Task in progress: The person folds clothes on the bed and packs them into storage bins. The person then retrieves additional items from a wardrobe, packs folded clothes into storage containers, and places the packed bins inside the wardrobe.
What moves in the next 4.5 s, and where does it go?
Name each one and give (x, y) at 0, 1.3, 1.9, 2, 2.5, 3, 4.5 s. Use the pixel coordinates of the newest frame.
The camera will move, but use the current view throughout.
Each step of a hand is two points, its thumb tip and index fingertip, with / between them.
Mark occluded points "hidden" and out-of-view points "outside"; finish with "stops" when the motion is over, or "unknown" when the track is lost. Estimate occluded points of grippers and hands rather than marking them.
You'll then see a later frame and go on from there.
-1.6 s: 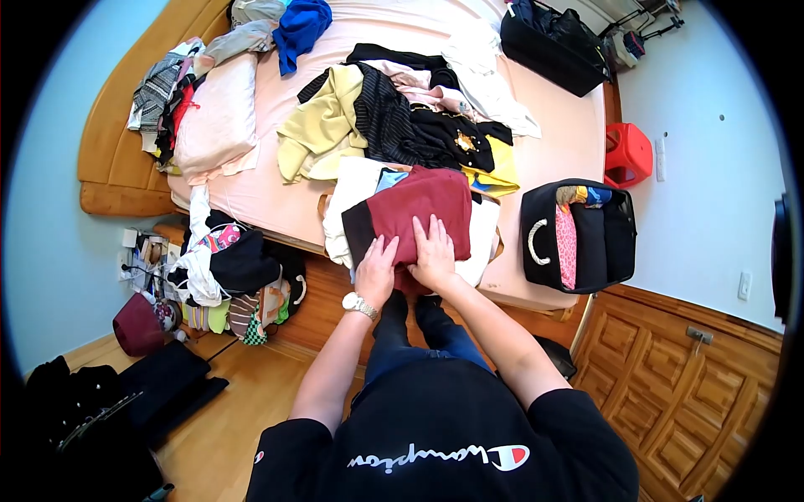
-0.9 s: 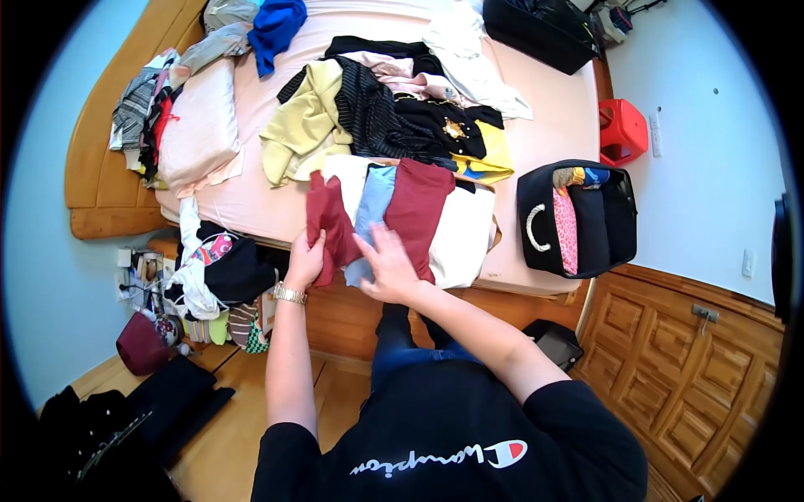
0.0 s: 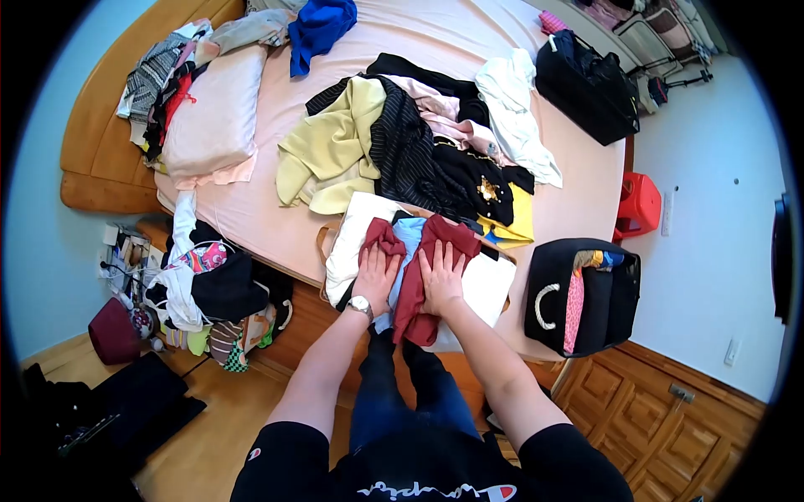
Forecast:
small folded maroon garment: (382, 245) (369, 264) stops
wooden wardrobe door: (201, 458) (201, 458) (201, 458) (201, 458) (201, 458) (201, 458) (154, 496)
left hand: (389, 303)/(396, 253) (379, 308)/(381, 278) (373, 313)/(377, 287) (368, 345)/(366, 317) (328, 483)/(319, 478) outside outside
right hand: (421, 310)/(424, 250) (416, 304)/(413, 273) (413, 325)/(415, 280) (414, 341)/(418, 289) (305, 471)/(289, 461) outside outside/(211, 490)

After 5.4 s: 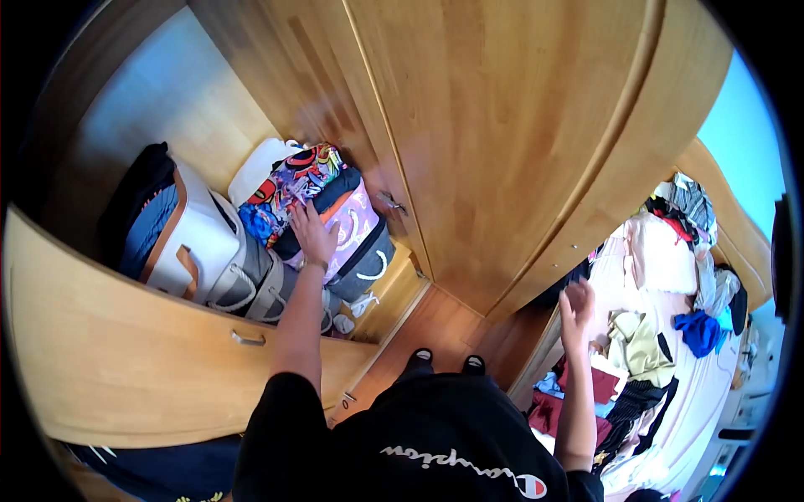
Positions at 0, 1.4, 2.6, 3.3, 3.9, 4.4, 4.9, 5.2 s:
colorful graffiti-print and black clothes bundle: (291, 188) (292, 186) (407, 295) (469, 336) (470, 339) (529, 352) (462, 323) (474, 361)
folded white garment: (258, 166) (258, 166) (258, 166) (265, 169) (263, 168) (297, 172) (402, 261) (460, 287)
left hand: (336, 225)/(311, 201) (319, 202)/(303, 174) (400, 281)/(405, 261) (257, 182)/(263, 191) (239, 186)/(246, 179) (289, 190)/(278, 176) (415, 228)/(449, 241) (489, 262)/(507, 292)
right hand: (561, 298)/(579, 280) (461, 403)/(468, 398) (438, 297)/(433, 279) (488, 349)/(477, 342) (492, 351)/(478, 344) (534, 370)/(538, 354) (474, 325)/(513, 299) (482, 379)/(489, 358)

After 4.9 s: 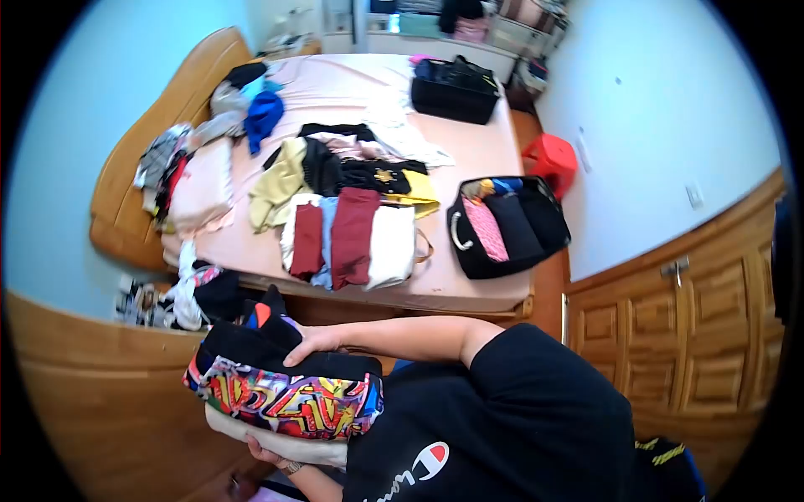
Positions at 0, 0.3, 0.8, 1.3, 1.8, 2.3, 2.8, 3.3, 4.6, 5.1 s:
colorful graffiti-print and black clothes bundle: (289, 376) (320, 346) (429, 293) (506, 228) (495, 234) (588, 196) (520, 240) (516, 236) (543, 341) (487, 197)
folded white garment: (276, 439) (271, 385) (393, 304) (477, 227) (474, 221) (482, 228) (488, 231) (480, 233) (486, 244) (486, 244)
left hand: (246, 436)/(245, 404) (246, 365)/(264, 340) (373, 288)/(390, 280) (471, 217)/(474, 218) (483, 254)/(473, 226) (483, 266)/(470, 227) (480, 271)/(478, 237) (481, 278)/(471, 240) (474, 294)/(472, 279) (390, 368)/(379, 358)
right hand: (286, 366)/(257, 339) (330, 337)/(316, 337) (458, 279)/(439, 285) (523, 217)/(516, 215) (518, 221)/(522, 211) (596, 198)/(595, 189) (527, 234)/(540, 224) (521, 241)/(539, 228) (565, 332)/(570, 326) (500, 192)/(496, 190)

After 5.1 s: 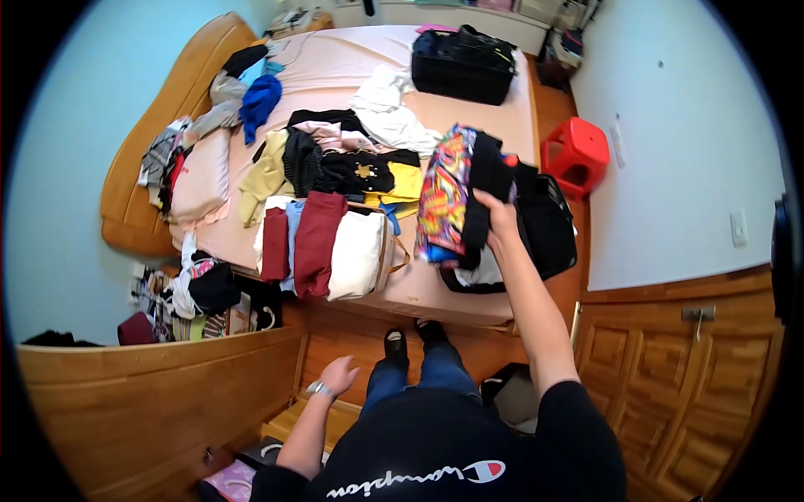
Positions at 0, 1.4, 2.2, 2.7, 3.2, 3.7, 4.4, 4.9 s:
colorful graffiti-print and black clothes bundle: (462, 197) (409, 184) stops
folded dark blue jeans: hidden outside outside outside (256, 497) (271, 473) (314, 429) (342, 461)
left hand: (359, 371)/(352, 358) (418, 453)/(424, 457) (400, 464)/(406, 464) (300, 483)/(304, 482) outside outside/(269, 492) (298, 483)/(295, 473) (282, 491)/(279, 481)
right hand: (476, 194)/(476, 188) (379, 356)/(376, 351) outside outside outside outside outside outside

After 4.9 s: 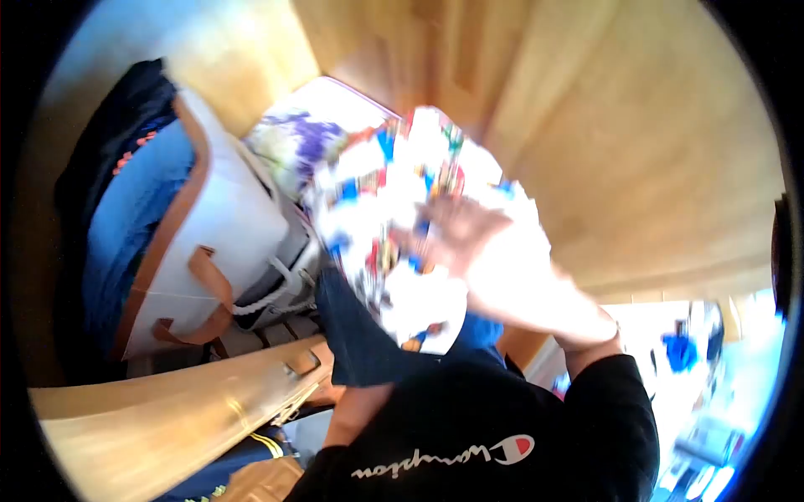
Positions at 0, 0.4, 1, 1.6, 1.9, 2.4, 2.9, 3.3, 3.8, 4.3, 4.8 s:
wooden wardrobe door: (170, 420) (170, 420) (170, 420) (170, 420) (170, 420) (170, 420) (170, 420) (170, 420) (170, 420) (140, 49) (61, 259)
folded dark blue jeans: (377, 339) (346, 276) (436, 257) (619, 414) (597, 400) stops
white Mario-print garment: (415, 226) (422, 315) (432, 347) (589, 478) (568, 445) (575, 426) stops
left hand: (388, 302)/(400, 294) (359, 297)/(373, 299) (447, 274)/(453, 289) (652, 411)/(648, 426) (597, 354)/(621, 355) unknown
right hand: (426, 273)/(402, 226) (408, 345)/(474, 310) (421, 380)/(453, 389) (556, 498)/outside (553, 459)/(539, 485) (560, 415)/(579, 431) (468, 339)/(489, 365) (440, 288)/(450, 293) (449, 178)/(458, 176) (449, 210)/(456, 211) (440, 208)/(444, 205)

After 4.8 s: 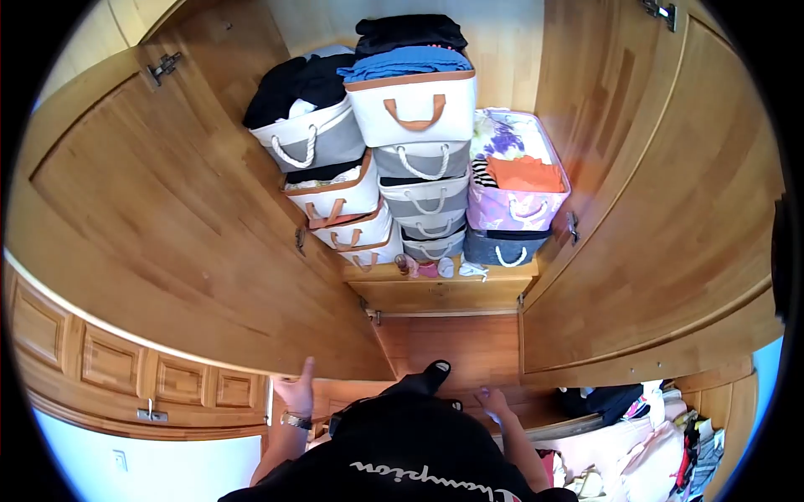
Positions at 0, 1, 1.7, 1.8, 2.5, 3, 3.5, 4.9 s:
white storage bin with brown handles, filled with clothes: (484, 496) (484, 496) (499, 480) (501, 482) (501, 492) (507, 458) (464, 379) (229, 75)
small folded maroon garment: (535, 485) (535, 485) (535, 485) (535, 485) (540, 478) (520, 417) (403, 323) (203, 98)
wooden wardrobe door: (176, 238) hidden hidden hidden hidden hidden (125, 269) (125, 269)
left hand: (311, 364)/(288, 354) (484, 387)/(495, 380) (570, 463)/(559, 459) (566, 467)/(555, 466) (551, 480)/(561, 469) (518, 405)/(516, 385) (391, 314)/(367, 282) (146, 134)/(125, 167)
right hand: (471, 394)/(479, 390) (474, 477)/(494, 501) (429, 494)/(431, 485) (428, 493)/(433, 490) (451, 498)/outside outside (559, 413)/(579, 411) outside

